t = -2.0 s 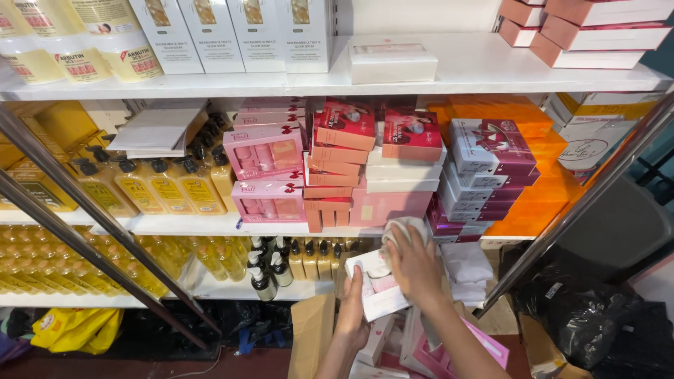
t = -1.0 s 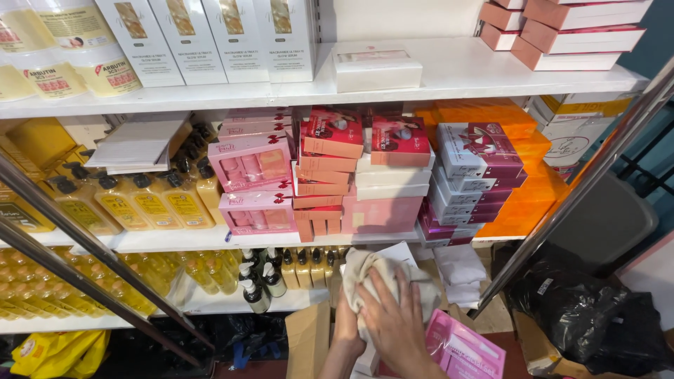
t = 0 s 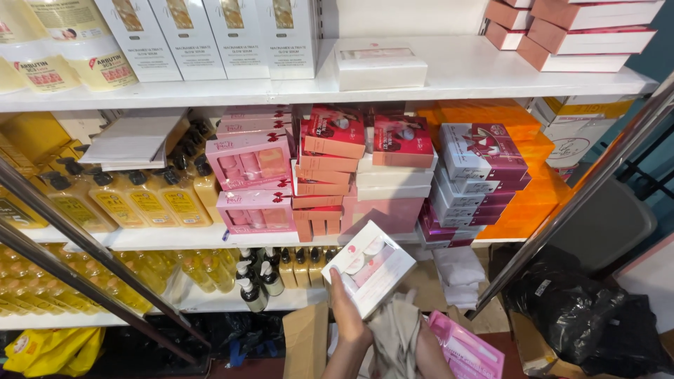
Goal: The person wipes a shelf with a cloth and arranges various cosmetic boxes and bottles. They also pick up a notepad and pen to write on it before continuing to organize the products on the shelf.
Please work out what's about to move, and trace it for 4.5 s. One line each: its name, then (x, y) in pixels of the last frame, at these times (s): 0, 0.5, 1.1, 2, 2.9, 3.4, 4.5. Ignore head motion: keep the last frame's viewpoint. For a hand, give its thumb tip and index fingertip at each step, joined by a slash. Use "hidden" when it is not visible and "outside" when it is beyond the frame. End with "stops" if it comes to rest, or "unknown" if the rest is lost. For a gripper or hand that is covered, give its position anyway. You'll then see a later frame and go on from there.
beige cleaning cloth: (395, 335) (456, 226) (448, 93) (472, 107) (397, 328) (409, 318) (399, 288)
white windowed cosmetic set box: (369, 267) (387, 210) (394, 30) (393, 55) stops
white windowed cosmetic set box: hidden hidden hidden (360, 334) (367, 346) (373, 344) (378, 308)
left hand: (331, 272)/(349, 260) (343, 215)/(347, 204) (331, 3)/(340, 21) (326, 80)/(319, 66) (363, 339)/(339, 326) (369, 341)/(366, 337) (359, 297)/(369, 295)
right hand: (409, 312)/(396, 305) (420, 252)/(447, 212) (422, 64)/(448, 42) (460, 96)/(473, 85) (390, 326)/(395, 312) (408, 299)/(403, 297) (391, 262)/(389, 258)

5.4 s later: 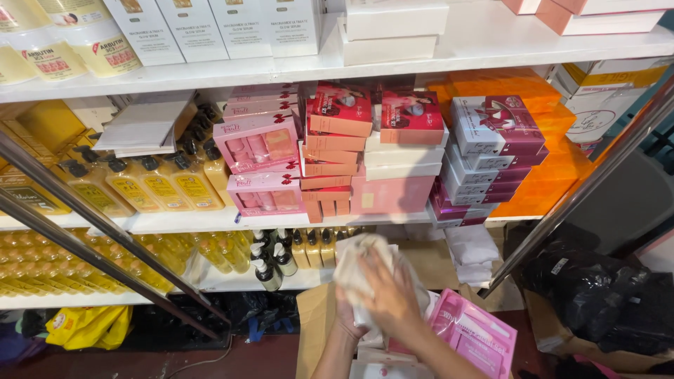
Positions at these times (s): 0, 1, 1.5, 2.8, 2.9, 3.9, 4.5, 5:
beige cleaning cloth: (366, 268) (373, 340) stops
white windowed cosmetic set box: (369, 290) (353, 268) (431, 100) outside outside outside outside outside
left hand: (342, 266)/(372, 253) (316, 249)/(352, 242) (379, 148)/(341, 115) (351, 24)/outside (352, 28)/outside (337, 22)/(318, 13) (341, 12)/outside (353, 16)/outside
right hand: (362, 290)/(361, 252) (382, 316)/(392, 273) (453, 145)/(481, 98) (405, 30)/outside (404, 35)/outside (382, 25)/outside (374, 15)/outside (378, 7)/outside

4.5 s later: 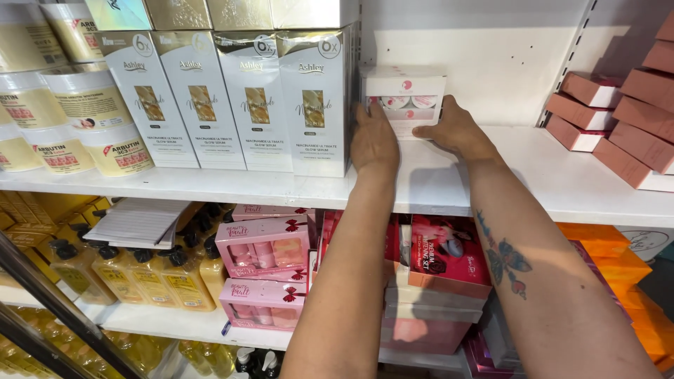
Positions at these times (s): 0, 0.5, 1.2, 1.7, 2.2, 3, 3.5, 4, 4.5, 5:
white windowed cosmetic set box: (404, 105) (409, 102) (409, 104) (415, 105) (413, 108) (389, 150) hidden hidden hidden hidden
left hand: (379, 130)/(373, 113) (392, 133)/(358, 94) (405, 121)/(382, 95) (398, 119)/(362, 98) (397, 126)/(392, 124) (383, 254)/(378, 222) outside outside outside outside
right hand: (413, 133)/(437, 105) (418, 128)/(436, 99) (415, 106)/(428, 90) (414, 107)/(415, 93) (413, 111)/(439, 98) (416, 277)/(421, 244) outside outside outside outside

